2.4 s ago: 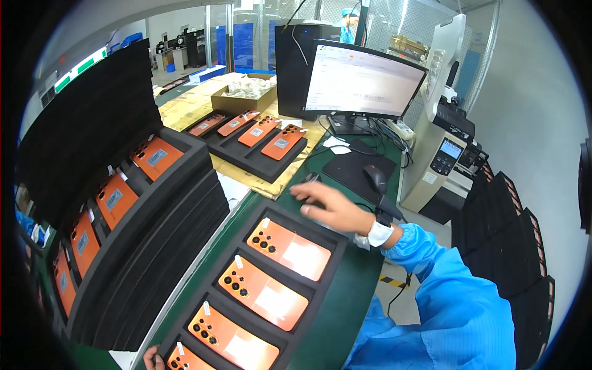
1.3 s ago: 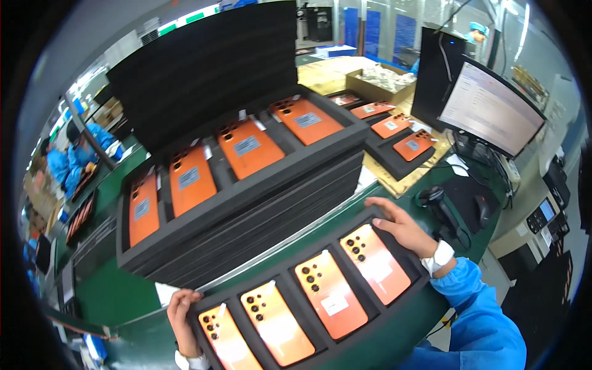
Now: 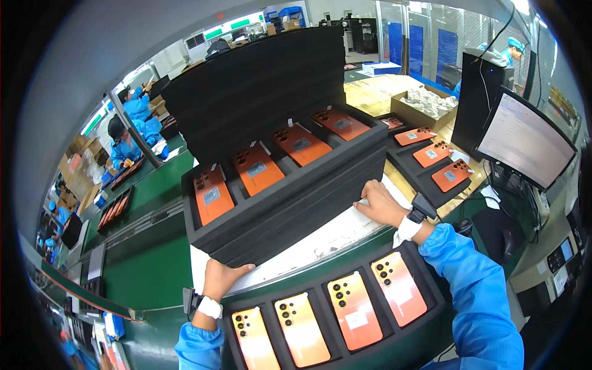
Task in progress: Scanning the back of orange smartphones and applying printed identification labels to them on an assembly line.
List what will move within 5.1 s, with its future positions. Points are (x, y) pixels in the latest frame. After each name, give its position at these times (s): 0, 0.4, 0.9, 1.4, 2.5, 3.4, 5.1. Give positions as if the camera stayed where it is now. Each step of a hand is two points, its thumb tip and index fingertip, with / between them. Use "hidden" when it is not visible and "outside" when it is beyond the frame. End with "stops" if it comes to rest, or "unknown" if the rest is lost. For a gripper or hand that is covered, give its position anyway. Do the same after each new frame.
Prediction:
stack of black foam phone trays: (289, 192) (284, 187) (276, 168) (272, 156) (264, 150) (271, 151) (324, 210)
left hand: (252, 269)/(237, 249) (250, 254)/(237, 242) (241, 230)/(228, 216) (240, 211)/(224, 202) (232, 207)/(220, 201) (234, 204)/(223, 199) (211, 273)/(201, 252)
right hand: (357, 205)/(366, 197) (351, 194)/(359, 186) (336, 178)/(344, 169) (328, 164)/(336, 155) (328, 150)/(336, 139) (335, 149)/(337, 138) (402, 229)/(397, 214)

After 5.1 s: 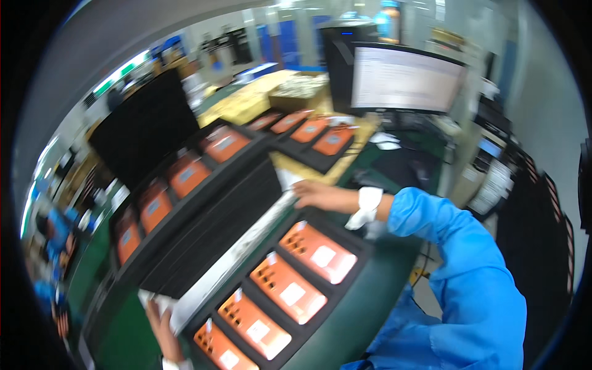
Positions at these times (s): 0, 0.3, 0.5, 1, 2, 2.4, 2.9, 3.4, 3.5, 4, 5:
orange smartphone: (319, 252) (319, 252) (319, 252) (319, 252) (319, 252) (319, 252) (319, 252) (319, 252) (319, 252) (319, 252) (300, 242)
white barcode label strip: (493, 188) (493, 188) (489, 186) (494, 192) (337, 303) (294, 285) (304, 276) (307, 259) (310, 253) (325, 244) (333, 259)
white barcode label: hidden hidden hidden hidden hidden hidden hidden hidden hidden (342, 242) (307, 233)
left hand: (165, 314)/(150, 300) (186, 333)/(178, 326) (188, 326)/(185, 319) (186, 324)/(185, 318) (301, 322)/(298, 312) (247, 317)/(225, 291) (300, 278)/(294, 279) (298, 274)/(293, 274) (302, 275)/(298, 273) (317, 264)/(309, 262) (327, 274)/(323, 267)
right hand: (296, 203)/(290, 193) (395, 202)/(387, 199) (487, 180)/(491, 175) (496, 175)/(491, 175) (337, 312)/(322, 303) (325, 277)/(320, 271) (311, 267)/(313, 264) (320, 254)/(318, 252) (332, 235)/(328, 234) (341, 240)/(333, 234) (321, 238)/(310, 228)

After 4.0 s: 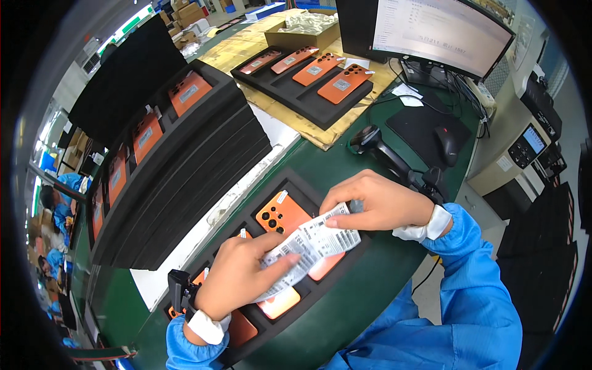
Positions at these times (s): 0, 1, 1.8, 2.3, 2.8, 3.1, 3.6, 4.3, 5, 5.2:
orange smartphone: (296, 228) (278, 226) (297, 223) stops
orange smartphone: (270, 291) (270, 291) (270, 291) (270, 291) (270, 291) (244, 259) (228, 263) (253, 279) stops
white barcode label strip: (294, 257) (299, 285) (240, 316) (242, 331) (237, 316) (254, 332) (227, 346) (205, 346) (206, 338) (204, 336)
white barcode label: (335, 231) (292, 209) hidden hidden hidden hidden hidden hidden hidden hidden
white barcode label: hidden hidden (298, 279) (294, 289) (300, 255) (304, 234) (259, 238) hidden hidden hidden
left hand: (296, 257)/(289, 250) (304, 276)/(302, 265) (263, 291)/(255, 281) (270, 295)/(265, 286) (252, 293)/(248, 291) (285, 296)/(286, 287) (263, 311)/(260, 303) (258, 303)/(251, 298) (255, 297)/(254, 285) (248, 293)/(250, 284)
right hand: (333, 229)/(325, 217) (309, 219)/(298, 201) (290, 284)/(291, 270) (274, 279)/(281, 272) (300, 245)/(302, 238) (310, 225)/(304, 216) (276, 234)/(266, 220) (266, 277)/(260, 265) (250, 290)/(259, 282) (251, 279)/(258, 273)

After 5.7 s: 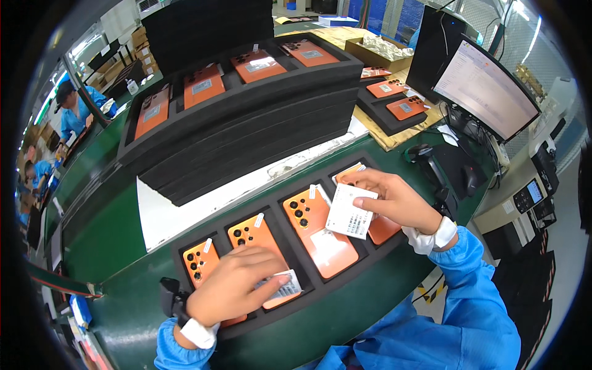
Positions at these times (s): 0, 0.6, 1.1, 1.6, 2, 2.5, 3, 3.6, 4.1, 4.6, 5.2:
black foam tray of four phones: (290, 246) (290, 246) (290, 246) (290, 246) (290, 246) (290, 246) (290, 246) (290, 246) (295, 246) (256, 112) (229, 69)
orange smartphone: (370, 205) (370, 205) (370, 205) (370, 205) (370, 205) (370, 205) (370, 205) (370, 205) (369, 202) (384, 69) (316, 44)
orange smartphone: (320, 232) (320, 232) (320, 232) (320, 232) (320, 232) (320, 232) (320, 232) (320, 232) (320, 232) (307, 90) (259, 56)
orange smartphone: (260, 250) (239, 243) (253, 263) (253, 263) (253, 263) (253, 263) (253, 263) (253, 263) (267, 260) (203, 127) (198, 76)
orange smartphone: (205, 268) (205, 268) (205, 268) (216, 288) (218, 285) (220, 285) (210, 285) (219, 283) (215, 284) (120, 168) (147, 102)
white barcode label strip: (282, 285) (272, 302) (260, 282) (253, 243) (257, 256) (258, 258) (215, 260) (223, 251) (222, 251) (144, 117) hidden
white barcode label: hidden hidden hidden hidden hidden hidden hidden hidden (326, 199) (323, 52) hidden
white barcode label: (352, 211) (270, 229) hidden hidden hidden hidden hidden hidden (275, 228) (232, 78) hidden
left hand: (285, 276)/(283, 275) (268, 289)/(269, 287) (256, 277)/(256, 269) (201, 250)/(209, 248) (206, 272)/(218, 269) (229, 288)/(230, 281) (226, 295)/(210, 281) (217, 289)/(210, 278) (214, 326)/(193, 303) (85, 224)/(91, 196) (181, 241)/(177, 227)
right hand: (355, 198)/(348, 193) (295, 241)/(286, 219) (281, 247)/(266, 225) (264, 249)/(251, 233) (272, 247)/(263, 240) (271, 249)/(266, 242) (237, 273)/(221, 257) (255, 285)/(239, 261) (399, 214)/(397, 196) (432, 77)/(410, 68) (429, 165)/(439, 139)

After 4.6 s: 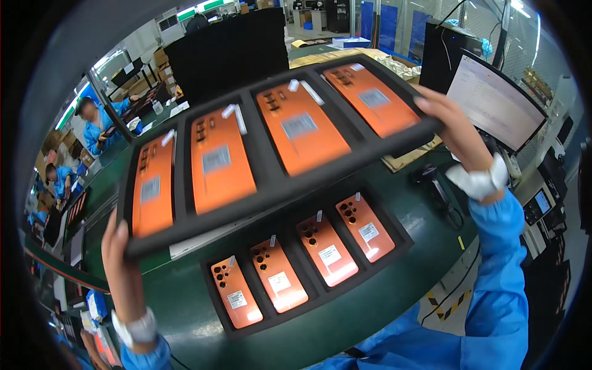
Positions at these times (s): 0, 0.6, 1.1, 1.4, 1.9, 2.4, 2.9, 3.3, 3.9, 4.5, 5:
black foam tray of four phones: (262, 146) (243, 104) (243, 104) (243, 104) (243, 104) (243, 104) (243, 104) (243, 104) (243, 104) (250, 93) (240, 96)
orange smartphone: (372, 99) (318, 77) (318, 77) (318, 77) (318, 77) (318, 77) (318, 77) (318, 77) (318, 77) (315, 71) (312, 67)
orange smartphone: (302, 127) (268, 91) (268, 91) (268, 91) (268, 91) (268, 91) (268, 91) (268, 91) (268, 91) (265, 85) (263, 81)
orange smartphone: (220, 159) (217, 110) (217, 110) (217, 110) (217, 110) (217, 110) (217, 110) (217, 110) (217, 110) (214, 104) (213, 100)
orange smartphone: (154, 187) (173, 131) (173, 131) (173, 131) (173, 131) (173, 131) (173, 131) (173, 131) (173, 131) (171, 125) (170, 120)
black handheld barcode scanner: (433, 188) (432, 180) (431, 183) (396, 226) (359, 244) (326, 267) (299, 277) (418, 178) (421, 195) stops
left hand: (119, 227)/(124, 206) (202, 251)/(199, 238) (219, 257)/(219, 253) (220, 258)/(219, 253) (230, 259)/(226, 253) (250, 251)/(244, 246) (257, 251)/(251, 244) (228, 260)/(224, 254) (151, 183)/(136, 164) (129, 149)/(135, 145) (139, 154)/(150, 155)
right hand: (419, 100)/(403, 92) (433, 182)/(444, 156) (437, 203)/(440, 162) (417, 249)/(403, 200) (383, 262)/(363, 218) (353, 283)/(324, 239) (326, 290)/(293, 248) (419, 201)/(422, 161) (373, 132)/(378, 97) (349, 63)/(348, 52) (350, 70)/(348, 65)

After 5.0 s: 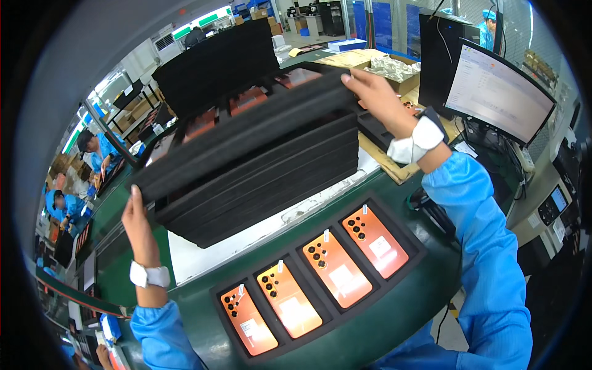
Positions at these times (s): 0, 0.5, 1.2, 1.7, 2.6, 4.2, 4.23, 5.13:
stack of black foam phone trays: (264, 185) (259, 177) (262, 172) (263, 172) (264, 163) stops
black foam tray of four phones: (227, 118) (228, 118) (229, 119) (227, 103) (232, 114) stops
left hand: (134, 186)/(146, 185) (146, 203)/(153, 197) (141, 198)/(145, 191) (134, 183)/(145, 181) (185, 260)/(179, 249) (248, 281)/(247, 270) stops
right hand: (343, 76)/(341, 71) (353, 88)/(347, 81) (355, 76)/(342, 80) (350, 48)/(328, 63) (413, 172)/(407, 148) (361, 237)/(358, 236) stops

